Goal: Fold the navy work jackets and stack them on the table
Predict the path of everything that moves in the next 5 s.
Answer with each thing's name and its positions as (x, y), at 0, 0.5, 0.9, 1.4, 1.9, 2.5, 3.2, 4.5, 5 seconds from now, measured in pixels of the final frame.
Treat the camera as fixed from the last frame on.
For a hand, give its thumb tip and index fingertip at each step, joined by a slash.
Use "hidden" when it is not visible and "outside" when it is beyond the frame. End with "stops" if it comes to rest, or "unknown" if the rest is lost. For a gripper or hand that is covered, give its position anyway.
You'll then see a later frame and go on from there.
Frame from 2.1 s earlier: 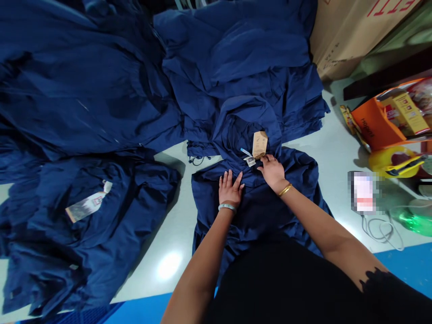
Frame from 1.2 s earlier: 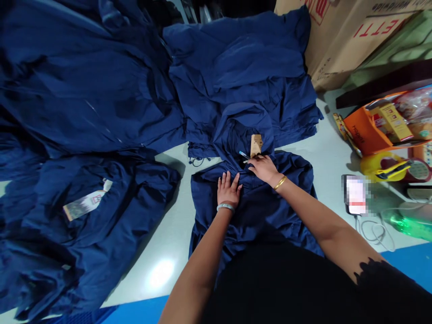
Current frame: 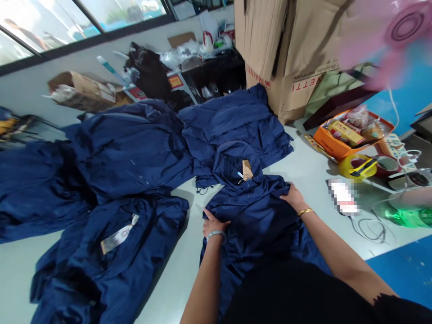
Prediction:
navy work jacket: (257, 221) (269, 232) (287, 231) (264, 183) (230, 126) (235, 137) (238, 134) stops
navy work jacket: (111, 257) (111, 257) (111, 257) (111, 257) (111, 257) (111, 257) (111, 257) (116, 273) (142, 262)
left hand: (230, 222)/(206, 212) (227, 231)/(225, 222) (224, 229)/(219, 220) (212, 186)/(204, 176) (189, 110)/(161, 97) (213, 127)/(209, 120) (210, 215)/(201, 210) (120, 273)/(115, 270) (218, 287)/(222, 276)
right hand: (280, 196)/(288, 184) (296, 205)/(295, 196) (322, 191)/(317, 177) (298, 141)/(299, 132) (239, 71)/(249, 51) (242, 99)/(246, 93) (269, 195)/(264, 183) (228, 252)/(227, 242) (199, 264)/(196, 251)

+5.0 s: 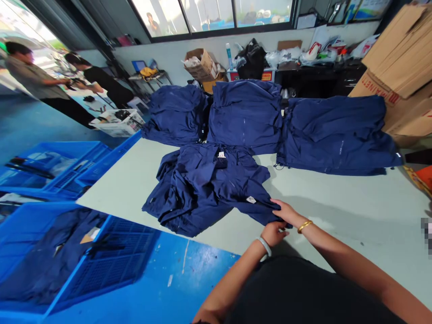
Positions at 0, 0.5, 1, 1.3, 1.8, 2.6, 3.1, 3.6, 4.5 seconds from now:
navy work jacket: (226, 186) (272, 193) (292, 206) (298, 207) (348, 224) (359, 229) (355, 227) (372, 225) (364, 201)
left hand: (286, 233)/(289, 227) (248, 218)/(252, 204) (307, 230)/(302, 229) (331, 244)/(329, 232) (291, 218)/(279, 202) (284, 244)/(273, 222) (284, 232)/(274, 213) (284, 225)/(279, 218) (308, 168)/(306, 165)
right hand: (272, 209)/(269, 200) (344, 201)/(333, 197) (323, 215)/(327, 214) (330, 227)/(326, 223) (398, 217)/(398, 207) (368, 232)/(367, 219) (389, 226)/(381, 213) (400, 208)/(399, 207) (370, 150)/(368, 143)

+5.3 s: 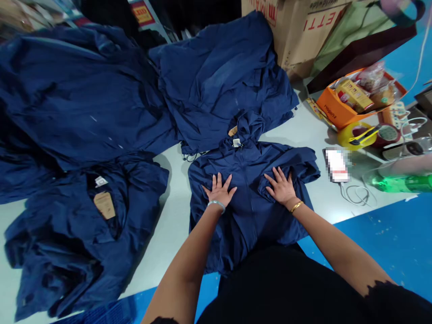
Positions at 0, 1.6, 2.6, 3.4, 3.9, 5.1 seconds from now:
navy work jacket: (248, 193) (251, 192) (251, 189) (250, 185) (245, 185) (248, 199)
right hand: (267, 186)/(265, 174) (269, 199)/(271, 187) (274, 172)/(273, 163) (235, 205)/(228, 197) (279, 179)/(278, 168) (256, 160)/(251, 161)

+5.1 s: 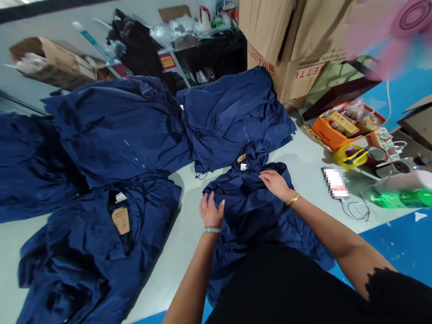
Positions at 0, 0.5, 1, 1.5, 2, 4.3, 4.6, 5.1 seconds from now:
navy work jacket: (257, 214) (253, 205) (252, 209) (252, 206) (253, 214) (259, 212) (261, 205) (249, 157)
left hand: (222, 200)/(212, 192) (236, 163)/(234, 166) unknown
right hand: (263, 177)/(259, 178) (259, 156)/(264, 151) (248, 165)/(250, 164) (268, 154)/(266, 149) (249, 183)/(249, 186) (282, 188)/(280, 184) (296, 173)/(295, 169) (305, 121)/(307, 110)

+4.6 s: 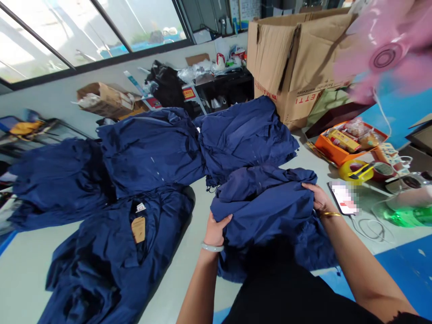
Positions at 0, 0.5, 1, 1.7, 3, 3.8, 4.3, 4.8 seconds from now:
navy work jacket: (267, 216) (255, 171) (240, 135) (242, 139) stops
navy work jacket: (121, 259) (121, 259) (121, 259) (121, 259) (113, 262) (143, 271) (187, 250) (209, 249)
left hand: (231, 213)/(222, 203) (218, 176)/(202, 167) unknown
right hand: (300, 185)/(299, 182) (302, 140)/(303, 130) (254, 82)/(259, 79) (249, 114)/(251, 112) (233, 217)/(228, 213) (224, 245)/(225, 233) unknown

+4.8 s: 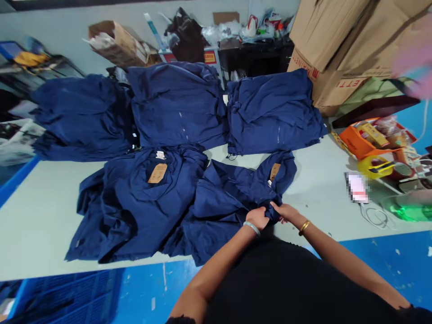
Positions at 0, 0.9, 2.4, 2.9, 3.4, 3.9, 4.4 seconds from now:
navy work jacket: (233, 200) (262, 199) (280, 200) (279, 201) (277, 189) (275, 185) (285, 189)
left hand: (267, 217)/(265, 215) (259, 197)/(256, 186) (264, 174)/(259, 165) (264, 173)/(261, 165) (256, 149)/(253, 141) (259, 196)/(249, 186) (253, 202)/(244, 192)
right hand: (270, 203)/(277, 217) (295, 187)/(291, 179) (302, 171)/(298, 172) (288, 164)/(285, 162) (291, 126)/(292, 113) (281, 194)/(277, 190) (336, 161)/(340, 154)

